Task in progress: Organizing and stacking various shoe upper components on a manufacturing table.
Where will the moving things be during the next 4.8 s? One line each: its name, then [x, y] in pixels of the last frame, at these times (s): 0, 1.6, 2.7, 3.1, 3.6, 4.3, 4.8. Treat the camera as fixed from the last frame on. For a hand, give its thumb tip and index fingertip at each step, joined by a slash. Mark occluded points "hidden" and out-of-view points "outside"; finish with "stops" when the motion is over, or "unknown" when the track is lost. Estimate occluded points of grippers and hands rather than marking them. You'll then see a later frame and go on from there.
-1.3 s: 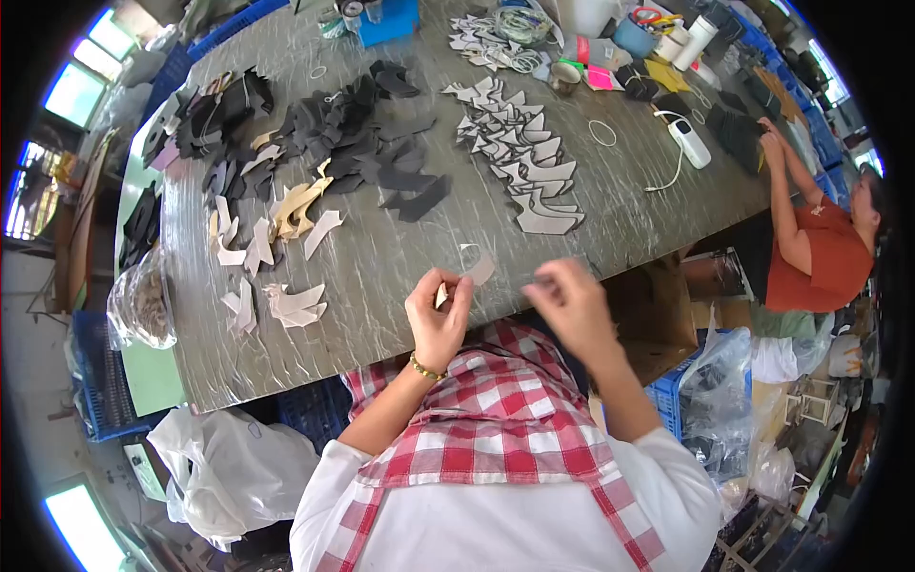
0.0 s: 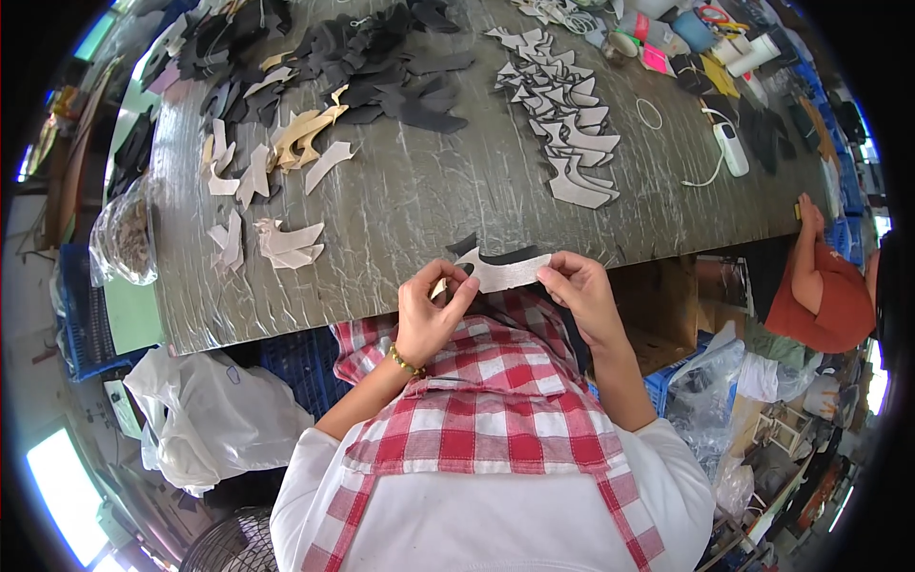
light grey adhesive lining piece: [506, 273] [518, 239] [574, 172] stops
light grey adhesive lining piece: hidden hidden [490, 244] [498, 263] [505, 246] [391, 233] [412, 233]
stack of dark grey shoe pieces: [425, 107] [425, 107] [425, 107] [425, 107] [425, 107] [426, 97] [467, 188]
dark grey shoe piece: [500, 253] [509, 221] hidden hidden hidden hidden hidden
left hand: [468, 280]/[462, 283] [449, 268]/[438, 232] [491, 256]/[485, 243] [496, 270]/[489, 263] [469, 244]/[473, 251] [360, 246]/[367, 252] [382, 240]/[386, 248]
right hand: [539, 275]/[535, 275] [545, 245]/[548, 240] [504, 251]/[507, 239] [504, 273]/[508, 268] [670, 275]/[674, 271] [399, 132]/[410, 89] [475, 239]/[481, 211]

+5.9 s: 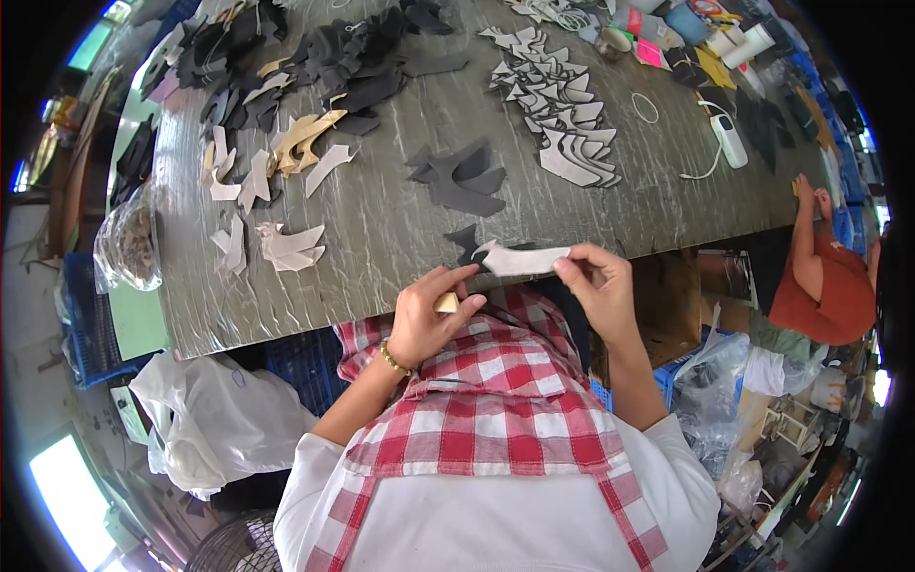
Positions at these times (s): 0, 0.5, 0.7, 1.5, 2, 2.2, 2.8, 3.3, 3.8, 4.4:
light grey adhesive lining piece: [520, 260] [497, 260] [497, 260] [492, 257] [574, 187] [582, 187] stops
light grey adhesive lining piece: hidden hidden hidden hidden [460, 256] [479, 258] [475, 251] [508, 257] [489, 248] [538, 221]
yellow backing paper: hidden hidden hidden hidden hidden hidden [484, 234] [548, 240] hidden hidden
left hand: [480, 300]/[474, 270] [466, 262]/[456, 265] [468, 264]/[454, 265] [462, 270]/[458, 232] [469, 257]/[484, 254] [482, 265]/[494, 265] [484, 259]/[478, 245] [479, 262]/[483, 265] [478, 254]/[475, 259] [427, 221]/[451, 193]
right hand: [555, 265]/[557, 266] [522, 261]/[535, 266] [518, 263]/[531, 269] [516, 259]/[520, 244] [558, 202]/[564, 188] [493, 261]/[491, 253] [495, 258]/[498, 247] [564, 248]/[565, 252] [579, 267]/[591, 256] [550, 250]/[558, 249]

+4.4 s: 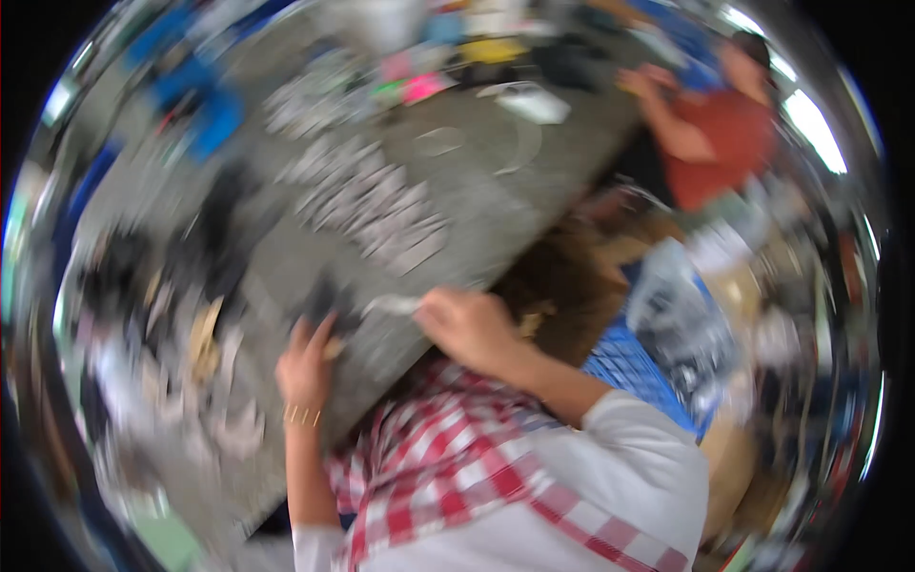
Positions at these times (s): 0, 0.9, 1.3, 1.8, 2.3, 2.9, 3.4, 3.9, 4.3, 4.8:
light grey adhesive lining piece: [393, 305] [357, 341] [402, 342] [389, 347] [389, 344] [390, 344] [394, 337] [422, 253] stops
light grey adhesive lining piece: hidden hidden hidden hidden hidden hidden hidden [375, 362] [366, 336] [382, 357]
dark grey shoe piece: hidden [380, 344] [380, 344] [380, 344] [350, 343] [350, 346] [363, 337] hidden hidden hidden
left hand: [327, 349]/[329, 316] [344, 359]/[314, 340] [377, 369]/[372, 364] [368, 367]/[361, 369] [370, 363]/[363, 367] [373, 364]/[364, 371] [361, 372]/[330, 343] [391, 360]/[405, 363] [371, 350]/[360, 344] [380, 362]/[378, 359]
right hand: [420, 319]/[429, 312] [385, 342]/[391, 334] [429, 337]/[427, 336] [413, 333]/[423, 331] [410, 331]/[419, 327] [416, 325]/[431, 317] [417, 319]/[415, 314] [384, 354]/[384, 352] [380, 334]/[377, 327] [392, 365]/[394, 355]

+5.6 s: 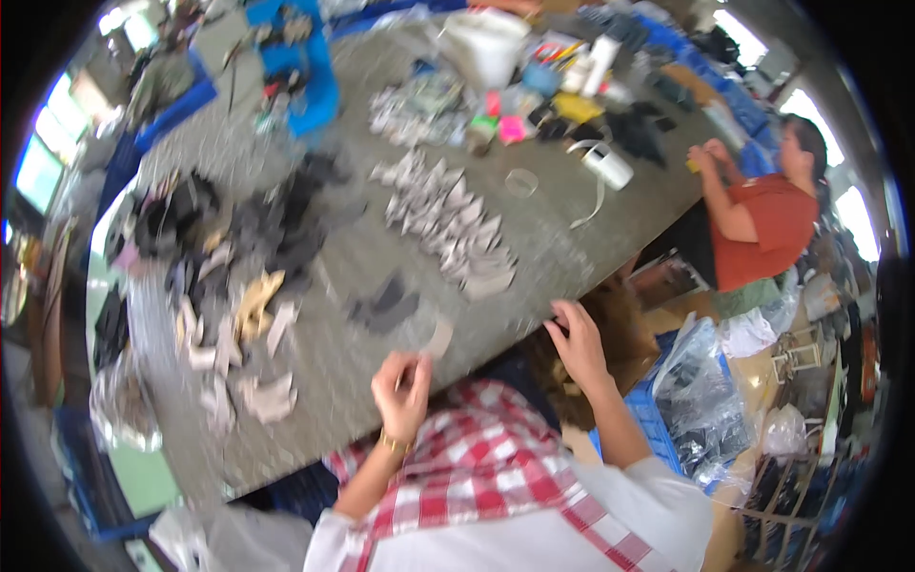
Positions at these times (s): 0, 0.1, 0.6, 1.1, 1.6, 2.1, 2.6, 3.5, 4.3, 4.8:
light grey adhesive lining piece: [439, 337] [444, 326] [456, 337] [445, 368] [440, 369] [438, 368] [440, 356] [491, 288] stops
light grey adhesive lining piece: hidden hidden [396, 356] [404, 377] [412, 397] [420, 402] [399, 375] [429, 379] [433, 367] [431, 368]
left hand: [423, 358]/[421, 364] [428, 353]/[423, 357] [399, 348]/[385, 322] [426, 395]/[420, 391] [419, 385]/[413, 389] [419, 384]/[412, 385] [411, 383]/[393, 344] [439, 382]/[413, 344] [431, 375]/[434, 365] [420, 374]/[426, 370]
right hand: [550, 327]/[557, 306] [486, 354]/[494, 332] [482, 342]/[487, 338] [479, 364]/[477, 365] [463, 365]/[475, 365] [467, 365]/[481, 361] [470, 349]/[470, 343] [442, 370]/[441, 367] [442, 377]/[448, 370] [447, 371]/[447, 368]

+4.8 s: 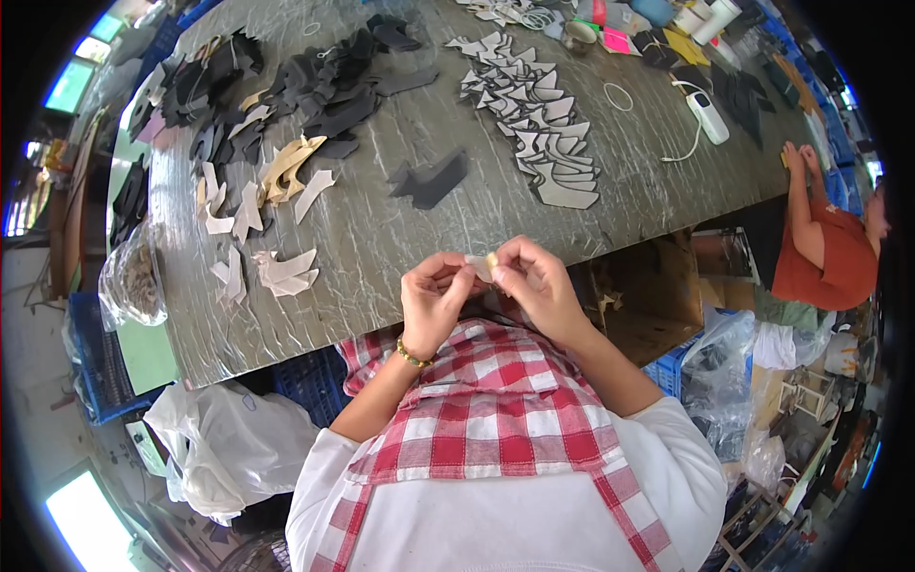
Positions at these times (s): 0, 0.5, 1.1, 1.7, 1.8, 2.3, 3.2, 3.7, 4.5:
light grey adhesive lining piece: [478, 267] [482, 258] [478, 254] [479, 251] [493, 253] [478, 249] [482, 261] [479, 266] [481, 290]
yellow backing paper: [492, 260] [652, 254] hidden hidden hidden hidden hidden hidden hidden
left hand: [464, 271]/[470, 268] [442, 258]/[445, 256] [442, 263]/[449, 260] [439, 256]/[449, 254] [454, 257]/[466, 255] [446, 265]/[457, 260] [438, 272]/[449, 269] [438, 266]/[450, 269] [441, 271]/[450, 278]
right hand: [496, 275]/[497, 272] [670, 255]/[668, 256] [503, 279]/[510, 258] [573, 281]/[584, 272] [533, 281]/[545, 267] [522, 268]/[526, 258] [571, 246]/[571, 244] [571, 278]/[588, 251] [578, 271]/[577, 246]

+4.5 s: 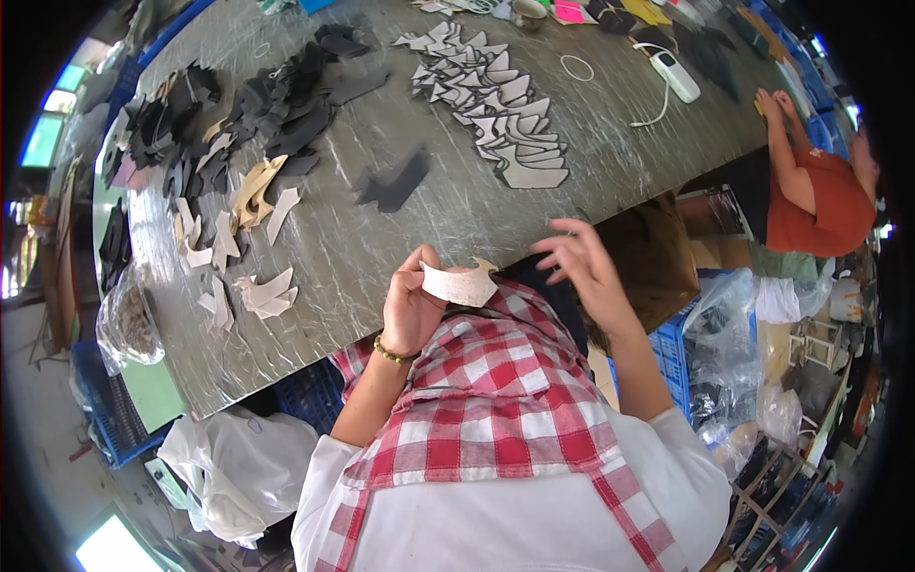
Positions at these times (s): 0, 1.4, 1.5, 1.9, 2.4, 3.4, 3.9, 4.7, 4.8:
light grey adhesive lining piece: [459, 285] [448, 262] [450, 259] [445, 260] [453, 267] [430, 267] [550, 195] [480, 280] [477, 281]
dark grey shoe piece: hidden hidden hidden hidden hidden hidden [404, 189] [472, 263] [472, 263]
left hand: [415, 271]/[426, 277] [478, 279]/[480, 268] [479, 273]/[483, 262] [472, 268]/[472, 258] [477, 279]/[480, 266] [387, 259]/[434, 360] [409, 200]/[390, 180] [452, 295]/[448, 301] [443, 293]/[437, 298]
right hand: [558, 253]/[554, 228] [613, 223]/[621, 227] [636, 238]/[636, 240] [498, 265]/[498, 252] [501, 264]/[501, 257] [469, 266]/[458, 260] [580, 209]/[583, 217] [514, 276]/[513, 282] [505, 281]/[510, 285]

